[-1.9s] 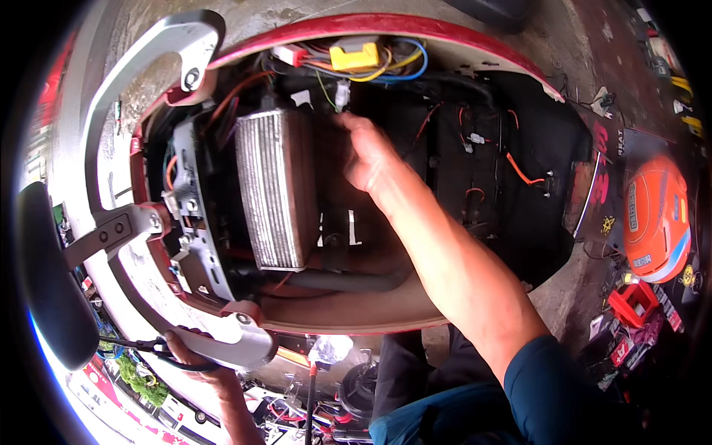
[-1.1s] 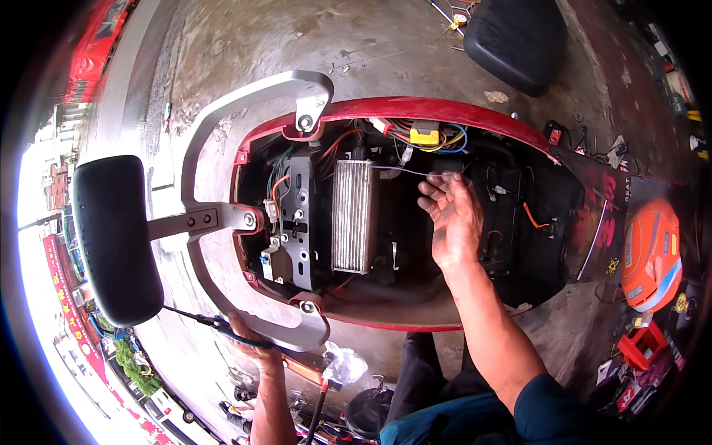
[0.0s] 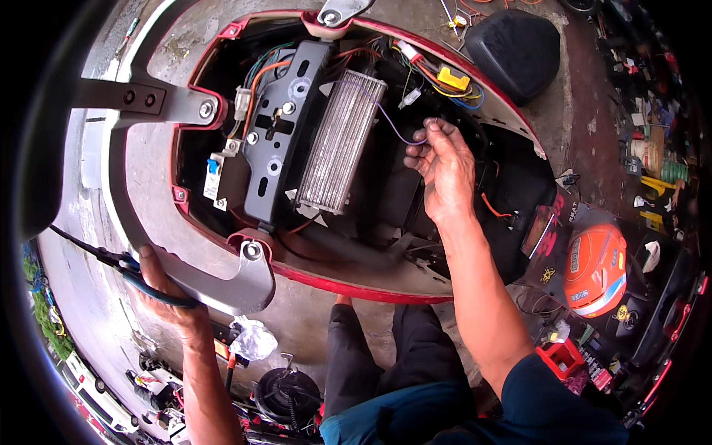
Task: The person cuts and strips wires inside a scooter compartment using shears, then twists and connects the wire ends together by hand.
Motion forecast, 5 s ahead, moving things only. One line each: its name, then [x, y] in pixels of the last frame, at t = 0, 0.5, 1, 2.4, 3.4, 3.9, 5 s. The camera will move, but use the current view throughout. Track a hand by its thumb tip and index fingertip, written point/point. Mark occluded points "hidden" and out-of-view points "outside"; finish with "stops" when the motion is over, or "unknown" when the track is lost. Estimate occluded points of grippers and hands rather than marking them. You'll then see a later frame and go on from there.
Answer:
purple wire: [389, 120] [400, 95] [399, 94] [395, 74] [376, 110] [349, 143] [379, 124]
left hand: [166, 262]/[153, 244] [161, 263]/[145, 241] [150, 256]/[160, 247] [165, 277]/[144, 239] [187, 264]/[144, 248] [177, 269]/[143, 250] [167, 269]/[152, 244]
right hand: [433, 127]/[428, 125] [421, 95]/[416, 103] [424, 87]/[413, 101] [430, 84]/[408, 99] [450, 122]/[439, 107] [408, 142]/[393, 130] [417, 142]/[411, 129]

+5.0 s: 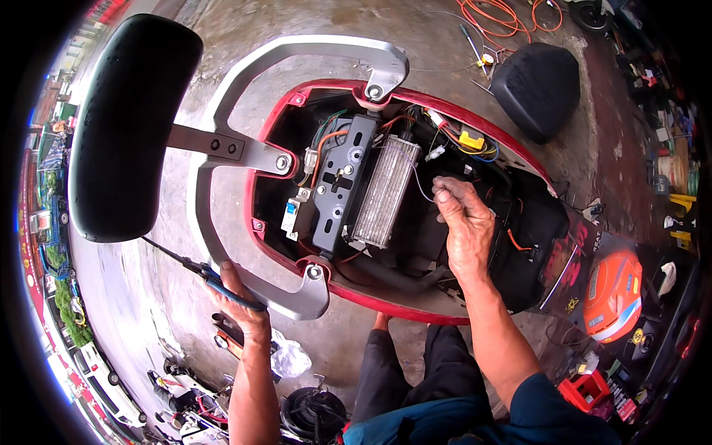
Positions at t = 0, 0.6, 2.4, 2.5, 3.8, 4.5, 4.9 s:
blue-handled shears: [200, 269] [197, 272] [178, 270] [176, 269] hidden [448, 258] [454, 272]
purple wire: [416, 172] [406, 197] [384, 180] [391, 178] [413, 185] stops
orange-black wire pair with white connector: hidden hidden [496, 201] [496, 201] [477, 199] [483, 212] [494, 219]
left hand: [239, 280]/[228, 259] [222, 275]/[213, 258] [208, 276]/[192, 265] [207, 275]/[187, 263] [231, 343]/[218, 336] [432, 279]/[423, 262] [438, 290]/[436, 273]
right hand: [442, 194]/[438, 183] [445, 191]/[434, 185] [420, 225]/[408, 213] [427, 224]/[416, 211] [478, 224]/[483, 213] [485, 241]/[483, 233] [502, 254]/[499, 245]

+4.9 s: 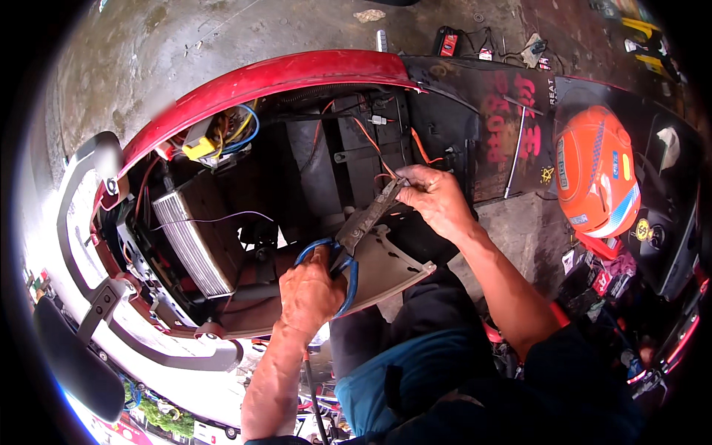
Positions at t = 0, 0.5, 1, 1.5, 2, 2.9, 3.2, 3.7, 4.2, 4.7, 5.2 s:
blue-handled shears: [349, 238] [354, 249] [364, 245] [366, 246] [368, 233] [331, 184] [330, 191] [333, 202] [334, 212] [336, 205] [338, 214]
orange-black wire pair with white connector: [373, 145] [372, 148] [375, 146] [376, 146] [379, 144] [370, 146] [360, 152] [362, 187] [343, 128] [356, 141] [367, 154]
left hand: [336, 271]/[327, 252] [345, 282]/[336, 268] [354, 280]/[348, 271] [358, 273]/[351, 270] [357, 262]/[351, 255] [371, 193]/[362, 189] [369, 200]/[357, 196] [359, 211]/[348, 205] [346, 240]/[317, 219] [344, 238]/[322, 218] [353, 249]/[350, 244]
right hand: [399, 190]/[392, 178] [405, 197]/[398, 170] [414, 200]/[409, 145] [415, 196]/[413, 139] [417, 189]/[414, 132] [384, 198]/[383, 179] [392, 192]/[383, 177] [366, 179]/[360, 169] [358, 136]/[348, 135] [358, 153]/[356, 146] [359, 151]/[358, 152]

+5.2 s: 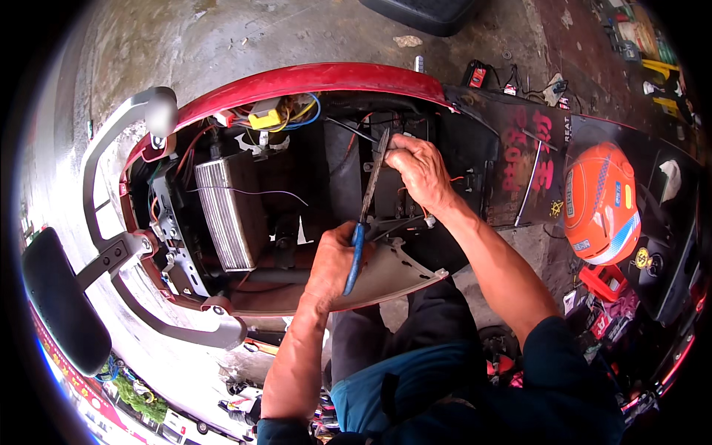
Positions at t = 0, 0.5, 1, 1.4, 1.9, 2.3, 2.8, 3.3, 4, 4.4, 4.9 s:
blue-handled shears: [364, 215] [363, 208] [359, 201] [356, 202] [355, 202] [358, 208] [366, 211] [369, 213] [363, 210] [365, 212] [369, 210]
orange-black wire pair with white connector: [398, 162] [403, 181] [397, 173] [394, 161] [394, 163] [386, 165] [398, 190] [393, 168] [394, 163] [396, 164] [401, 186]
left hand: [373, 248]/[370, 244] [380, 253]/[387, 241] [359, 239]/[357, 230] [358, 231]/[338, 211] [357, 231]/[336, 206] [357, 240]/[349, 224] [377, 257]/[386, 245] [381, 261]/[395, 251] [361, 237]/[350, 223] [357, 247]/[357, 237] [374, 258]/[389, 250]
right hand: [394, 158]/[391, 159] [393, 152]/[388, 162] [389, 155]/[390, 162] [385, 162]/[378, 160] [385, 166]/[381, 164] [382, 173]/[378, 168] [394, 164]/[390, 177] [385, 170]/[397, 180] [391, 168]/[393, 174] [392, 167]/[396, 175] [400, 162]/[400, 176]

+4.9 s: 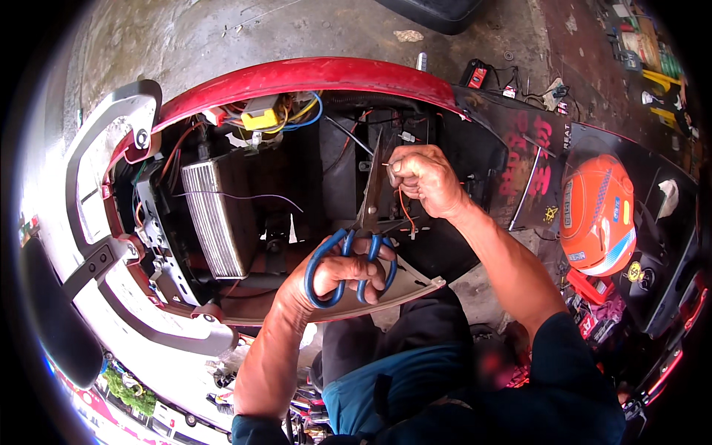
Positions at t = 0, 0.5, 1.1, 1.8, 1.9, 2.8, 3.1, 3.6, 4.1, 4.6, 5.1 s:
blue-handled shears: [367, 217] [337, 226] [343, 233] [341, 235] [337, 232] [322, 207] [345, 209] [372, 294] [375, 293] [373, 295] [381, 293]
orange-black wire pair with white connector: [400, 191] [389, 133] stops
second orange-black wire pair with white connector: [408, 137] [408, 137] [411, 133] [419, 215] [375, 219] [387, 227] [392, 228] [394, 204] [398, 207] [392, 215] [396, 217]
left hand: [372, 268]/[387, 259] [361, 269]/[364, 254] [352, 277]/[354, 267] [346, 279]/[348, 271] [350, 277]/[350, 269] [383, 229]/[369, 211] [391, 232]/[378, 215] [381, 340]/[378, 327] [378, 340]/[378, 334] [378, 339]/[378, 334] [384, 333]/[385, 331]
right hand: [402, 167]/[402, 182] [383, 198]/[372, 173] [415, 155]/[424, 141] [431, 232]/[430, 225] [429, 249]/[432, 243] [412, 241]/[410, 225] [405, 238]/[409, 235] [406, 221]/[410, 214] [411, 225]/[414, 216] [411, 229]/[414, 222] [418, 234]/[416, 224]

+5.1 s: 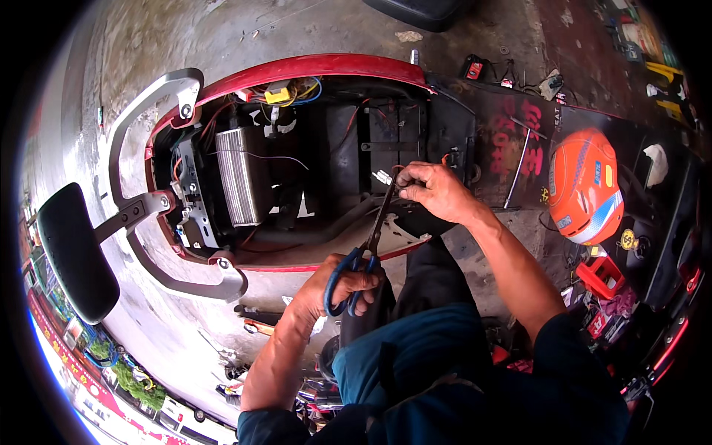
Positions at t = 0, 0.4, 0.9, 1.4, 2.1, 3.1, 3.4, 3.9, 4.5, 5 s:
blue-handled shears: [373, 243] [378, 241] [382, 240] [378, 246] [376, 271] [376, 219] [376, 206] [383, 202] [387, 198] [363, 206]
second orange-black wire pair with white connector: [385, 178] [388, 179] [390, 181] [381, 182] [372, 179] [381, 165] [377, 168] [403, 174] [414, 176] [379, 161]
left hand: [374, 278]/[376, 280] [383, 278]/[385, 277] [391, 276]/[393, 276] [388, 274]/[384, 287] [383, 323]/[396, 304] unknown
right hand: [406, 194]/[404, 186] [408, 192]/[404, 187] [410, 193]/[406, 188] [404, 190]/[401, 187] [398, 164]/[393, 160] [408, 166]/[403, 165] [408, 166]/[401, 170] [419, 157]/[415, 165] [426, 153]/[420, 158] [405, 163]/[400, 163]

